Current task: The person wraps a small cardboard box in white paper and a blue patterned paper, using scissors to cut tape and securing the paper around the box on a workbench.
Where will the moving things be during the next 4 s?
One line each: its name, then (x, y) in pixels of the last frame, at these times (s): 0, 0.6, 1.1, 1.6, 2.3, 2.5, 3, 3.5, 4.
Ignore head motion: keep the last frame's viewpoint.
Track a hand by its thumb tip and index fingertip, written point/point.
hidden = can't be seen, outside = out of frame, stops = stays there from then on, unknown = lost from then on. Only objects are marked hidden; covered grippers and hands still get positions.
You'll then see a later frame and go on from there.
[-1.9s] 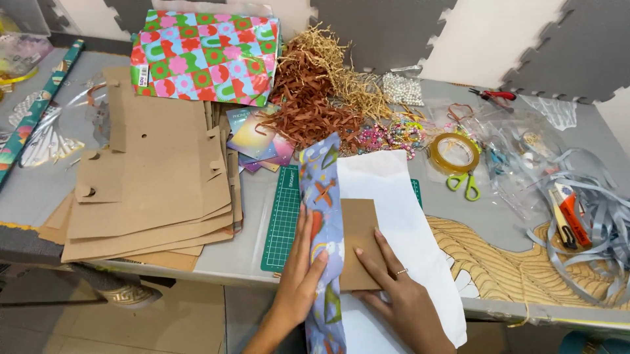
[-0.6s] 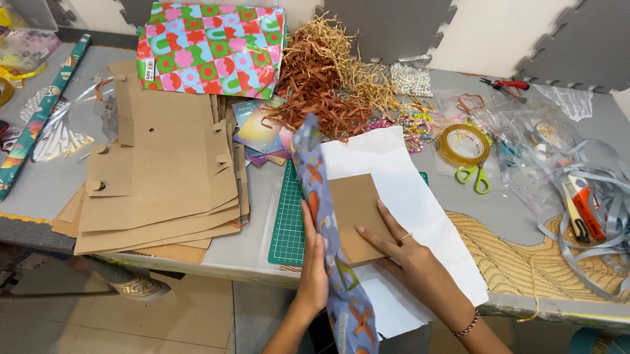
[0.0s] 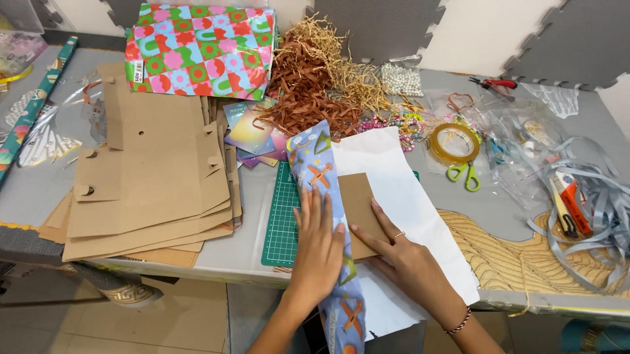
small brown cardboard box: (354, 215) (360, 212) (366, 209) (367, 202) (359, 202) (358, 201) (369, 209) (368, 208) (375, 215)
left hand: (339, 224)/(329, 193) (338, 224)/(323, 189) (356, 216)/(332, 186) (317, 278)/(293, 224) unknown
right hand: (368, 260)/(354, 227) (387, 252)/(364, 223) (384, 257)/(375, 215) (392, 249)/(359, 231) (385, 259)/(354, 231) (399, 259)/(355, 232) (415, 226)/(403, 214) (403, 198)/(415, 212) (412, 197)/(405, 197)

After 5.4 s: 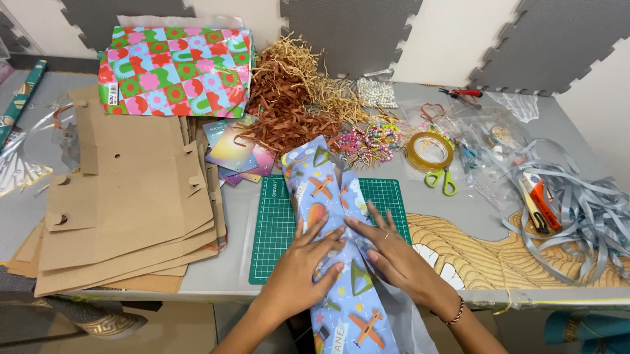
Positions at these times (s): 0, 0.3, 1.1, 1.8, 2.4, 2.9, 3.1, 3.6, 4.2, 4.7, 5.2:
left hand: (344, 267)/(345, 248) (347, 267)/(348, 250) (335, 254)/(318, 207) (351, 261)/(353, 220) (347, 261)/(362, 231) (346, 261)/(360, 230) (346, 259)/(360, 230) (347, 260)/(361, 231) (347, 270)/(361, 241) stops
right hand: (367, 251)/(347, 220) (367, 251)/(369, 211) (365, 253)/(349, 218) (369, 254)/(370, 231) (459, 322)/(440, 280) (407, 343)/(411, 312) (406, 348)/(415, 320) outside/(404, 341) (334, 178)/(335, 151) (337, 169)/(340, 163) (321, 136)/(324, 137)

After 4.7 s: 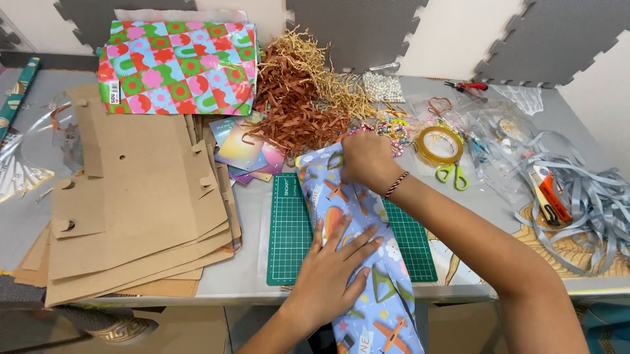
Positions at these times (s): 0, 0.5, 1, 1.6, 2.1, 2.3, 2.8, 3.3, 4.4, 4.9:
blue airplane-print wrapping paper with white back: (357, 251) (360, 248) (360, 242) (363, 241) (360, 237) (360, 237) (354, 241) (360, 241) (367, 246) (364, 252)
left hand: (367, 268)/(380, 240) (367, 268)/(379, 239) (374, 268)/(361, 215) (379, 286)/(371, 234) (382, 282)/(389, 240) (381, 279)/(390, 244) (380, 282)/(389, 245) (378, 291)/(392, 258) (377, 271)/(391, 234) (390, 284)/(363, 214)
right hand: (350, 166)/(354, 159) (335, 132)/(338, 133) (393, 250)/(376, 222) (383, 244)/(365, 219) (376, 208)/(356, 197) (370, 196)/(352, 185) (345, 147)/(336, 146) (354, 134)/(367, 161) (393, 294)/(389, 265) (399, 269)/(384, 260)

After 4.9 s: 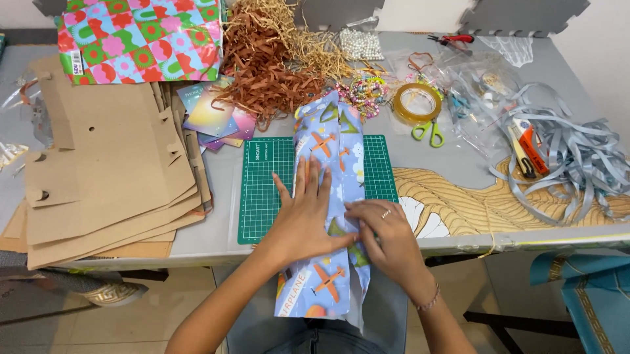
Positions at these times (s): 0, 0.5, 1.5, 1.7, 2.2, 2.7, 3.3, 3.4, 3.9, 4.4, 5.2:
small brown cardboard box: hidden (319, 202) (317, 198) (319, 198) (306, 199) (312, 195) (317, 199) (318, 200) (329, 204) (334, 204) (337, 202)
blue airplane-print wrapping paper with white back: (327, 206) (319, 218) (312, 216) (312, 218) (307, 221) (310, 225) (317, 223) (319, 221) (334, 227) (338, 226) (333, 225)
left hand: (353, 236)/(327, 171) (257, 213)/(266, 151) (250, 210)/(258, 171) (265, 216)/(266, 172) (237, 280)/(222, 215) (210, 285)/(195, 215) (234, 197)/(216, 169) (234, 198)/(223, 164) (313, 204)/(307, 171) (315, 223)/(314, 185) (344, 231)/(311, 177)
right hand: (360, 220)/(346, 213) (353, 212)/(352, 177) (313, 246)/(296, 212) (313, 245)/(296, 210) (336, 225)/(295, 213) (341, 233)/(310, 201) (351, 233)/(320, 214) (353, 234)/(322, 215) (352, 236)/(318, 222) (394, 187)/(407, 189) (338, 215)/(350, 209)

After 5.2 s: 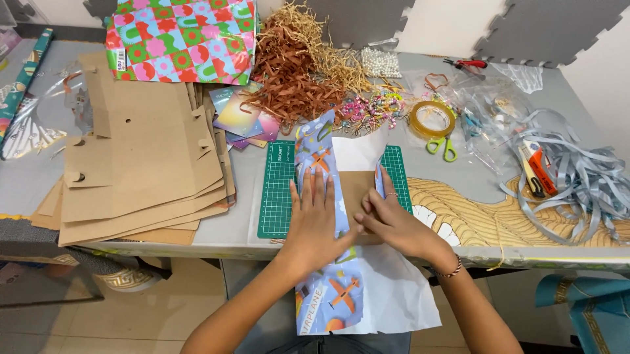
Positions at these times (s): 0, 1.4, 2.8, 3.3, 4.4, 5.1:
small brown cardboard box: (354, 205) (341, 204) (337, 179) (340, 169) stops
blue airplane-print wrapping paper with white back: (349, 226) (330, 227) (330, 195) (331, 184) (332, 191) (327, 190)
left hand: (359, 232)/(331, 180) (239, 226)/(237, 191) (331, 213)/(339, 201) (327, 206)/(330, 153) (322, 143)/(320, 151) (333, 172)/(355, 152)
right hand: (356, 216)/(367, 212) (354, 249)/(328, 236) (366, 204)/(366, 204) (362, 185)/(361, 173) (338, 224)/(335, 193) (342, 236)/(330, 187)

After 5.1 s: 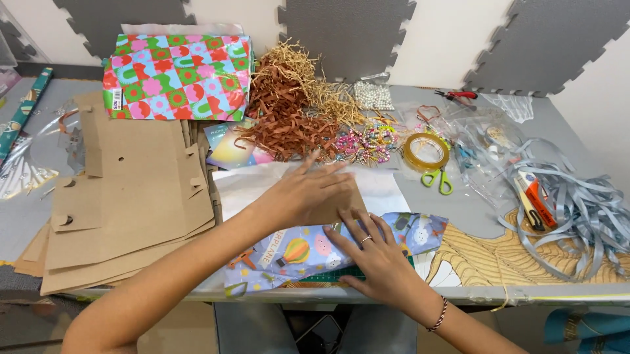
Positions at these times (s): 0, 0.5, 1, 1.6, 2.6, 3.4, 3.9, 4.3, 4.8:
small brown cardboard box: (333, 208) (333, 209) (329, 213) (334, 218) (331, 223) (334, 222) (331, 239) (324, 262) (322, 245)
blue airplane-print wrapping paper with white back: (323, 231) (321, 225) (317, 224) (320, 229) (319, 238) (322, 233) (314, 238) (313, 262) (310, 240)
left hand: (329, 211)/(351, 191) (305, 238)/(348, 212) (321, 214)/(322, 219) (328, 212)/(317, 202) (287, 176)/(284, 173) (336, 230)/(348, 196) (331, 233)/(344, 197) (326, 254)/(351, 220) (328, 246)/(343, 218)
right hand: (340, 279)/(326, 229) (345, 268)/(328, 257) (340, 257)/(329, 250) (344, 280)/(335, 251) (332, 288)/(324, 251) (320, 283)/(316, 249) (366, 304)/(358, 306) (362, 330)/(355, 337) (348, 266)/(351, 261)

